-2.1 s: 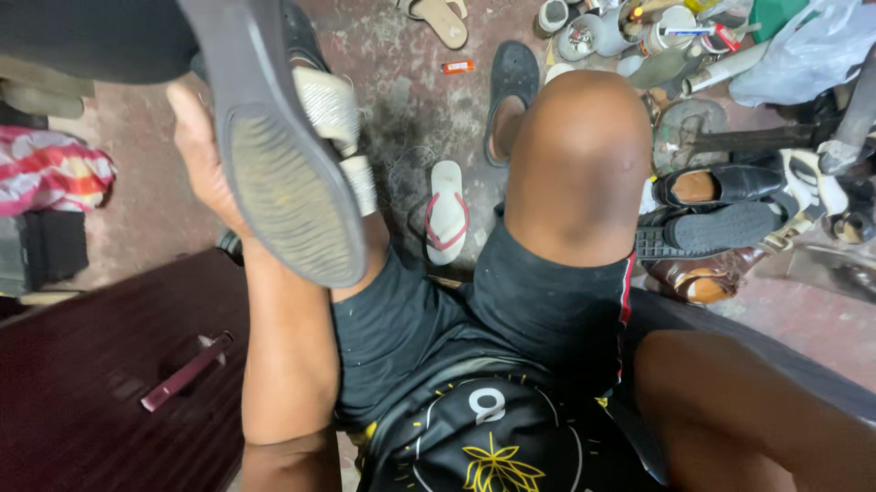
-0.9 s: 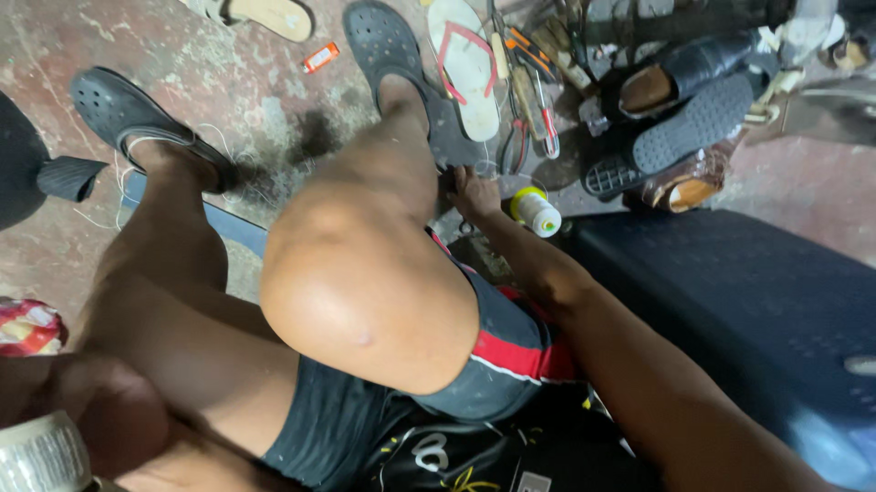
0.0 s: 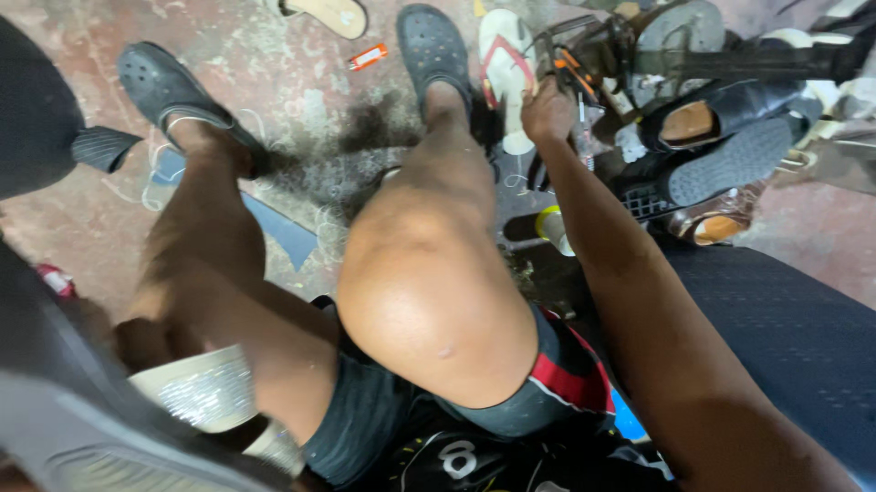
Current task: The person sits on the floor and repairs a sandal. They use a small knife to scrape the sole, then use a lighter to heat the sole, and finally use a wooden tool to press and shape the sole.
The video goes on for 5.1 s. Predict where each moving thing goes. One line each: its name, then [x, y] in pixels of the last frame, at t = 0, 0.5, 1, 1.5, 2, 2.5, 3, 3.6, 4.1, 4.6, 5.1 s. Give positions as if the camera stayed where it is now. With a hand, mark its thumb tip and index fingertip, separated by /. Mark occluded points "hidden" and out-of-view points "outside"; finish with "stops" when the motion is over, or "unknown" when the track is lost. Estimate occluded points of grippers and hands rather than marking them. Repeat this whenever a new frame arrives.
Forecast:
wedge sandal with grey sole and cream straps: [116, 417] [189, 345] [58, 374] [3, 451] [32, 478] [188, 443] [193, 445] [301, 385] [295, 394] [296, 395] [298, 420]
wooden-handled blade tool: [561, 75] [536, 69] [527, 66] [509, 74] [520, 101] [580, 167] [557, 349] [428, 353] [417, 367] [420, 372] [416, 381]
small flat dark grey piece: hidden hidden hidden hidden hidden hidden hidden hidden outside [40, 491] hidden
left hand: [64, 413]/[112, 385] [97, 443]/[152, 385] [10, 431]/[24, 287] outside [30, 478]/[36, 368] [138, 477]/[106, 401] [167, 477]/[95, 414] outside/[174, 443] outside outside [156, 373]/[228, 313]
right hand: [513, 74]/[543, 60] [509, 96]/[525, 91] [496, 61]/[519, 70] [485, 70]/[494, 77] [510, 109]/[501, 122] [562, 307]/[538, 258] outside [411, 478]/[413, 461] outside/[398, 478] outside/[411, 481] outside/[417, 489]

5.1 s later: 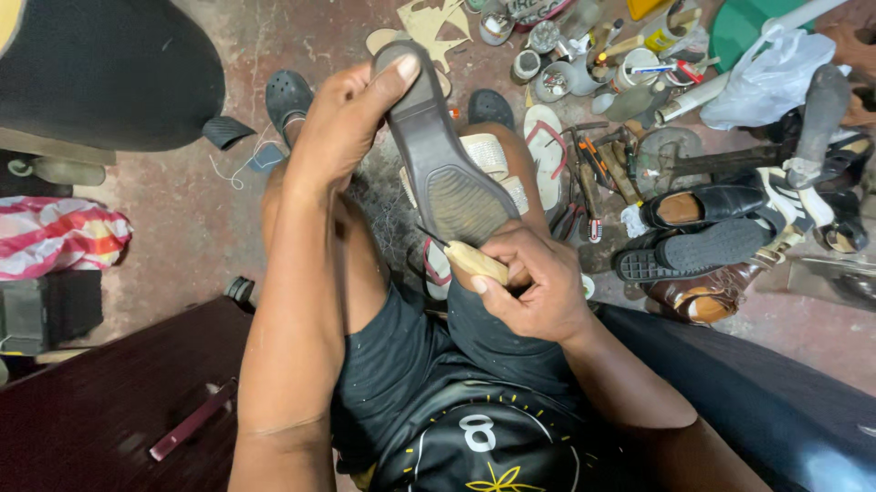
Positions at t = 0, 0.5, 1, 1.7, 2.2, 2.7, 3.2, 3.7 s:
wedge sandal with grey sole and cream straps: [438, 153] [424, 129] [460, 148] [420, 195] [392, 209] [434, 209] [471, 233] [431, 226]
wooden-handled blade tool: [471, 258] [608, 176] [596, 109] [610, 137] [581, 194] [589, 146] [546, 88] [552, 172]
left hand: [401, 64]/[420, 80] [280, 156]/[317, 152] [368, 278]/[380, 228] [305, 264]/[314, 216] [269, 212]/[285, 180] [316, 207]/[336, 184] [361, 282]/[405, 279] [452, 295]/[466, 274]
right hand: [478, 278]/[488, 256] [606, 210]/[593, 174] [564, 120]/[546, 150] [574, 151]/[555, 157] [551, 205]/[540, 191] [563, 159]/[566, 189] [522, 111]/[520, 127] [515, 189]/[522, 195]

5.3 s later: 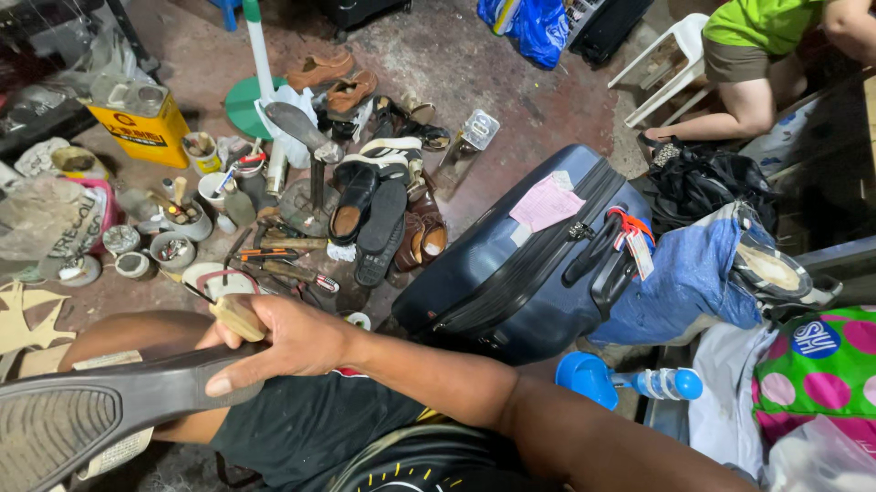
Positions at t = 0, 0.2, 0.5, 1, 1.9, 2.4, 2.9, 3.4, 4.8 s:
wedge sandal with grey sole and cream straps: [103, 403] [57, 417] [21, 446] outside outside outside outside outside outside
wooden-handled blade tool: [233, 317] [207, 316] [153, 334] [80, 428] [41, 424] outside outside [77, 369] [23, 466]
right hand: [219, 390]/[249, 346] [197, 389]/[197, 352] [148, 402]/[152, 354] outside/[47, 444] outside/[4, 452] outside [10, 491]/outside [57, 400]/[108, 387] [19, 469]/outside

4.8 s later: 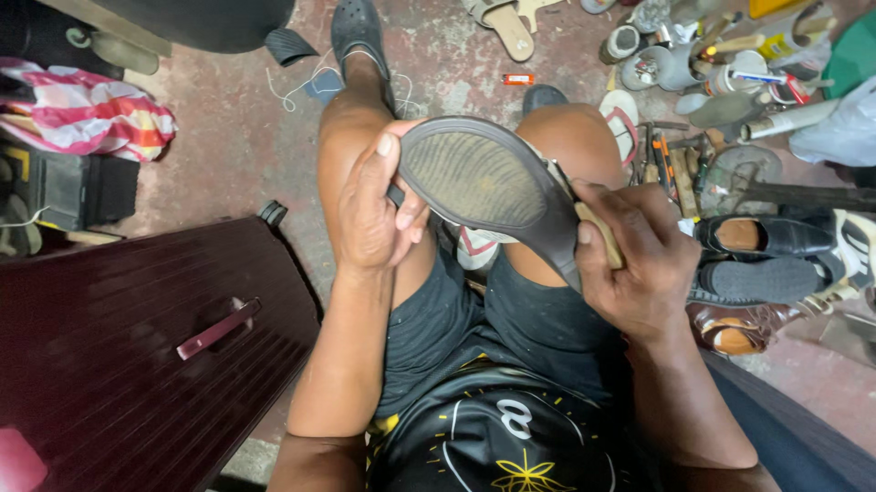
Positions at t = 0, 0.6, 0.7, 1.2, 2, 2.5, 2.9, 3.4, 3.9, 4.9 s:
wedge sandal with grey sole and cream straps: [504, 194] [488, 193] [485, 193] [491, 190] [508, 191] [506, 200] [507, 192] stops
wooden-handled blade tool: [591, 224] [579, 215] [578, 216] [583, 217] [628, 242] [623, 228] [629, 241] [596, 221] [603, 223] [616, 227]
left hand: [381, 139]/[433, 131] [365, 145]/[420, 130] [364, 147]/[419, 129] [386, 155]/[418, 128] [404, 140]/[435, 127] [393, 147]/[424, 133] [403, 142]/[433, 129] [403, 140]/[434, 123] [402, 138]/[433, 118] [395, 138]/[436, 123]
right hand: [582, 217]/[586, 184] [577, 211]/[575, 188] [577, 211]/[575, 188] [579, 216]/[577, 181] [609, 235]/[622, 196] [626, 232]/[635, 202] [596, 232]/[616, 194] [585, 228]/[596, 193] [575, 218]/[582, 185] [591, 226]/[612, 189]

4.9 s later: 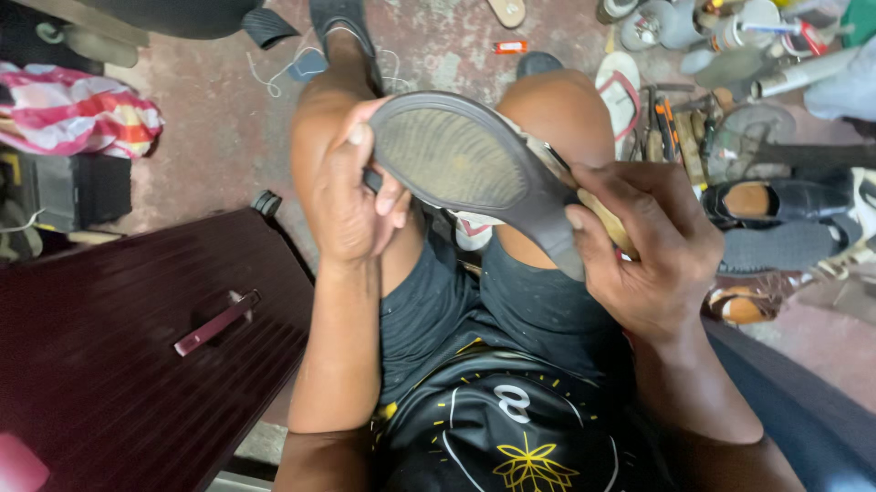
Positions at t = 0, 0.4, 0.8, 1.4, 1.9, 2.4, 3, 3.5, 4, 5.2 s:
wooden-handled blade tool: [595, 210] [574, 209] [566, 221] [561, 217] [550, 202] [551, 186] [540, 178] [538, 173] [538, 165] [536, 160]
left hand: [357, 125]/[402, 106] [343, 133]/[397, 107] [344, 130]/[390, 107] [352, 125]/[401, 106] [355, 123]/[400, 103] [360, 124]/[403, 102] [358, 121]/[407, 109] [418, 146]/[406, 101] [421, 139]/[411, 95] [422, 140]/[413, 104]
right hand: [570, 210]/[588, 170] [573, 209]/[566, 176] [557, 215]/[549, 185] [556, 216]/[555, 177] [558, 224]/[553, 186] [570, 227]/[566, 187] [565, 223]/[557, 183] [561, 217]/[549, 176] [560, 211]/[545, 171] [550, 211]/[545, 166]

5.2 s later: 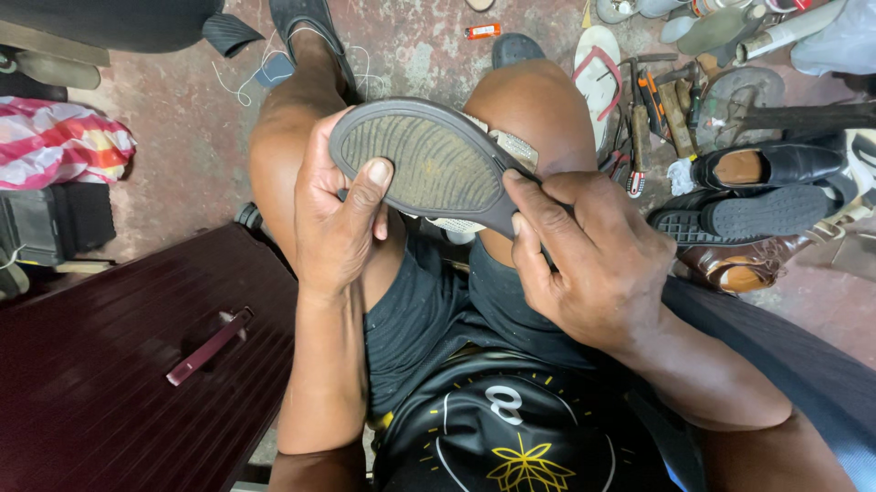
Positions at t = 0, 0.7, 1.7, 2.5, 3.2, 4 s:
wooden-handled blade tool: [505, 172] [504, 173] [536, 229] [520, 201] [514, 191] [550, 216]
right hand: [526, 223]/[513, 179] [522, 214]/[515, 172] [530, 225]/[522, 184] [529, 209]/[518, 168] [523, 201]/[513, 162] [531, 204]/[526, 160]

